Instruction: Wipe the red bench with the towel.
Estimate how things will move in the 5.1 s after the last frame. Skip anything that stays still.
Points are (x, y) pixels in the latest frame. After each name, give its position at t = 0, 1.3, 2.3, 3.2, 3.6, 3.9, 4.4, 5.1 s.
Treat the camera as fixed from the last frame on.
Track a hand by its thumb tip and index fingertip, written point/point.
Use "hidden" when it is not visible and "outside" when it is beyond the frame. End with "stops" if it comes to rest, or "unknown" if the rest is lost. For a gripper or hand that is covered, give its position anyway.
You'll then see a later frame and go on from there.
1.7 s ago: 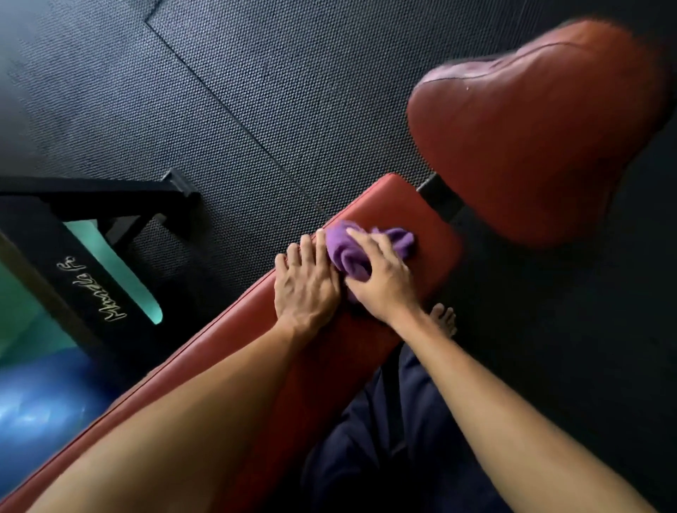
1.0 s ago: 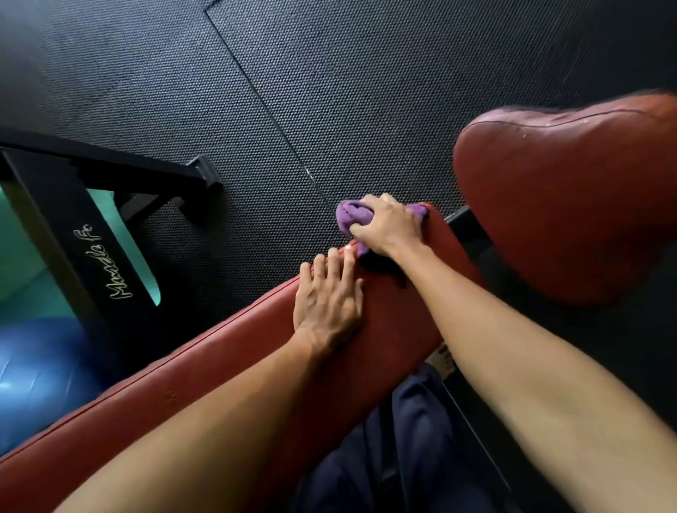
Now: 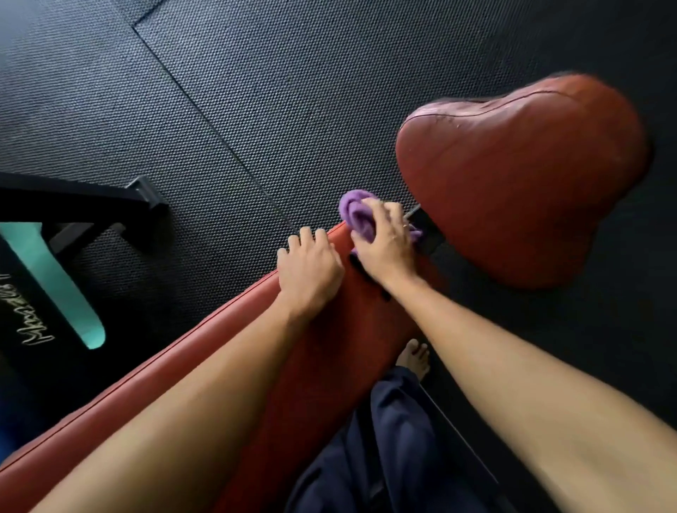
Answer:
purple towel: (364, 215) (372, 193) (432, 246) (426, 307) (451, 277) (448, 282) (519, 338) outside
left hand: (328, 248)/(316, 244) (347, 238)/(329, 233) (349, 246)/(331, 224) (366, 293)/(361, 255) (365, 292)/(361, 254) (365, 292)/(361, 254) (454, 355)/(427, 315) (587, 297)/(520, 275)
right hand: (356, 234)/(366, 210) (364, 206)/(384, 189) (415, 257)/(443, 246) (397, 311)/(437, 321) (439, 276)/(464, 291) (429, 290)/(461, 292) (495, 374)/(531, 329) outside

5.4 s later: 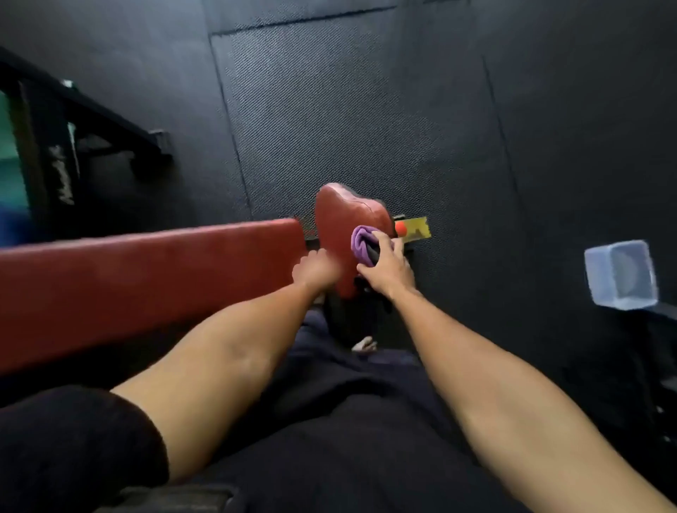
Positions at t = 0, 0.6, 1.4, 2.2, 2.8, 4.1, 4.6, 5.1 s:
purple towel: (365, 245) (384, 225) (348, 217) (327, 204) (326, 221) (332, 200) (317, 194) (313, 215)
left hand: (333, 266)/(325, 259) (376, 264)/(357, 263) (370, 250)/(366, 253) (368, 247)/(360, 253) (368, 247)/(360, 253) (358, 221)/(349, 232) stops
right hand: (358, 268)/(373, 236) (394, 247)/(380, 218) (358, 224)/(344, 210) (345, 208)/(324, 195) (337, 217)/(321, 215) (347, 207)/(323, 193) (328, 198)/(315, 181) (330, 220)/(311, 210)

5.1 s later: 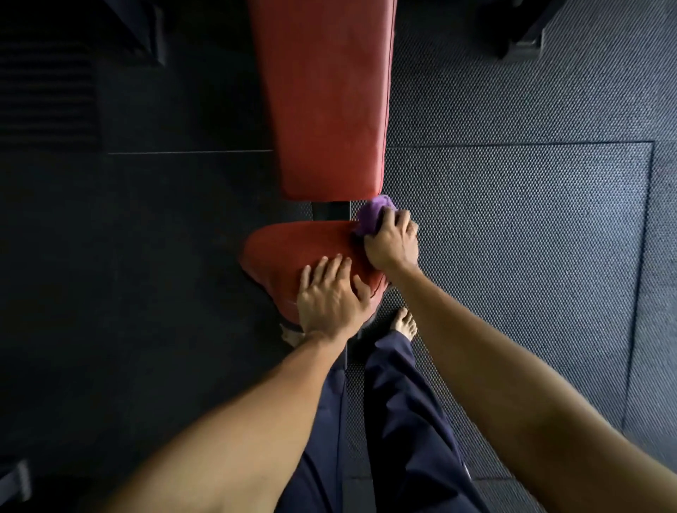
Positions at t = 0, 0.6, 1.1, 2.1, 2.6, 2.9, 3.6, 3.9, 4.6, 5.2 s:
purple towel: (374, 215) (346, 211) (346, 210) (403, 226) (377, 252) (370, 236) (330, 265) (332, 256) (308, 278) (269, 284)
left hand: (351, 281)/(343, 264) (351, 280)/(341, 262) (350, 278)/(339, 260) (348, 281)/(340, 261) (345, 279)/(338, 265) (341, 278)/(336, 265) (309, 289)/(304, 279) (305, 291)/(295, 279) (280, 325)/(267, 307) (271, 328)/(261, 317)
right hand: (362, 237)/(383, 213) (345, 229)/(339, 213) (345, 224)/(335, 220) (392, 245)/(398, 229) (375, 288)/(381, 260) (363, 258)/(375, 225) (364, 294)/(334, 266) (340, 284)/(330, 252) (297, 310)/(288, 273) (263, 309)/(250, 295)

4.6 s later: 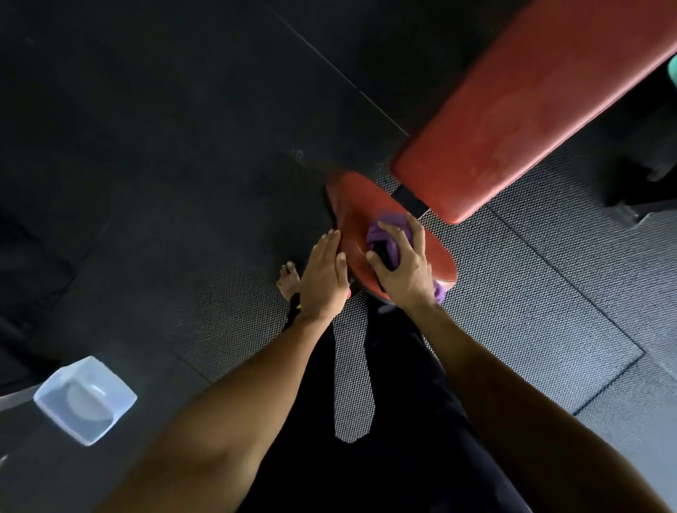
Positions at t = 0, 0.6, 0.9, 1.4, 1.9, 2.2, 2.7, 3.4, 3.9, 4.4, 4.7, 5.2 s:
purple towel: (389, 238) (353, 219) (343, 209) (339, 183) (348, 159) (333, 173) (368, 182) (391, 192) (397, 214) (380, 198) (421, 211) (401, 216)
left hand: (337, 253)/(334, 232) (327, 249)/(325, 236) (330, 241)/(331, 230) (348, 233)/(337, 222) (354, 226)/(342, 215) (354, 226)/(342, 215) (354, 225)/(342, 214) (354, 224)/(344, 214) (353, 228)/(344, 217) stops
right hand: (364, 253)/(377, 223) (335, 232)/(331, 214) (333, 224)/(338, 191) (333, 199)/(340, 169) (337, 160)/(350, 146) (323, 186)/(324, 164) (362, 196)/(367, 178) (384, 202)/(386, 185) (392, 236)/(390, 215) (376, 223)/(371, 203) (410, 220)/(414, 204) (396, 235)/(391, 225)

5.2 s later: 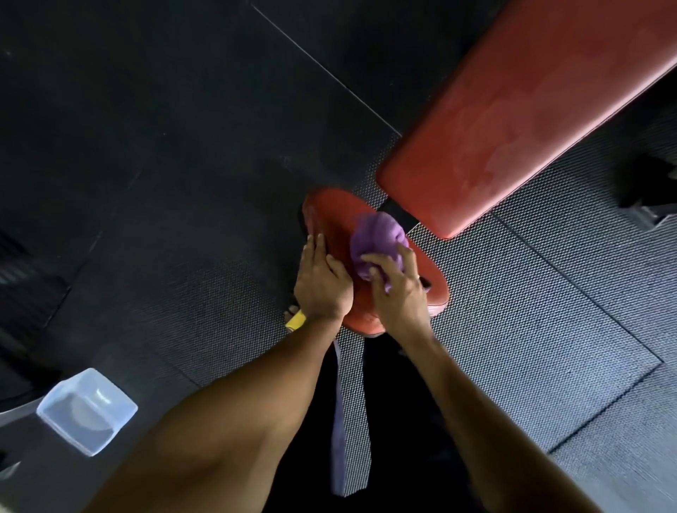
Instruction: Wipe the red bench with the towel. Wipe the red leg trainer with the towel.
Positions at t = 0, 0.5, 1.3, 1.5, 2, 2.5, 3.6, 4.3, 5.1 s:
purple towel: (378, 244) (370, 260) (375, 305) (334, 278) (296, 316) (194, 386) outside outside outside
left hand: (330, 259)/(320, 240) (329, 261)/(323, 241) (324, 270)/(319, 252) (301, 286)/(308, 279) (214, 326)/(227, 322) (119, 423)/(150, 406) outside outside outside
right hand: (373, 267)/(367, 254) (366, 276)/(366, 259) (358, 334)/(368, 308) (323, 311)/(325, 279) (304, 348)/(297, 284) (221, 408)/(179, 351) outside outside outside

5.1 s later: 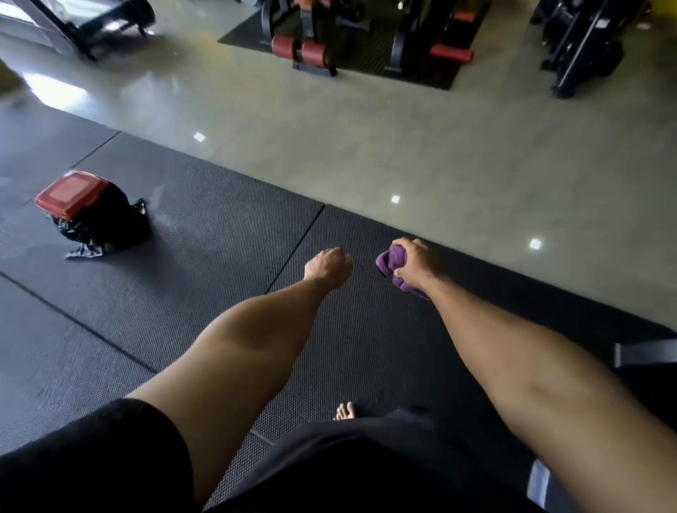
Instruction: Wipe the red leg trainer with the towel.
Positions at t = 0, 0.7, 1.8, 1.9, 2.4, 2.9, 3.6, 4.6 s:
purple towel: (392, 263) (372, 119) (327, 22) (325, 17) outside outside (315, 1) (311, 41)
left hand: (345, 257)/(341, 268) (333, 114)/(329, 124) (306, 19)/(303, 29) (304, 15)/(302, 25) (299, 1)/(298, 10) outside/(303, 1) (310, 5)/(313, 10) (313, 45)/(314, 51)
right hand: (405, 271)/(394, 247) (380, 118)/(367, 105) (334, 24)/(324, 17) (332, 19)/(321, 11) outside outside (318, 0)/outside (314, 45)/(309, 42)

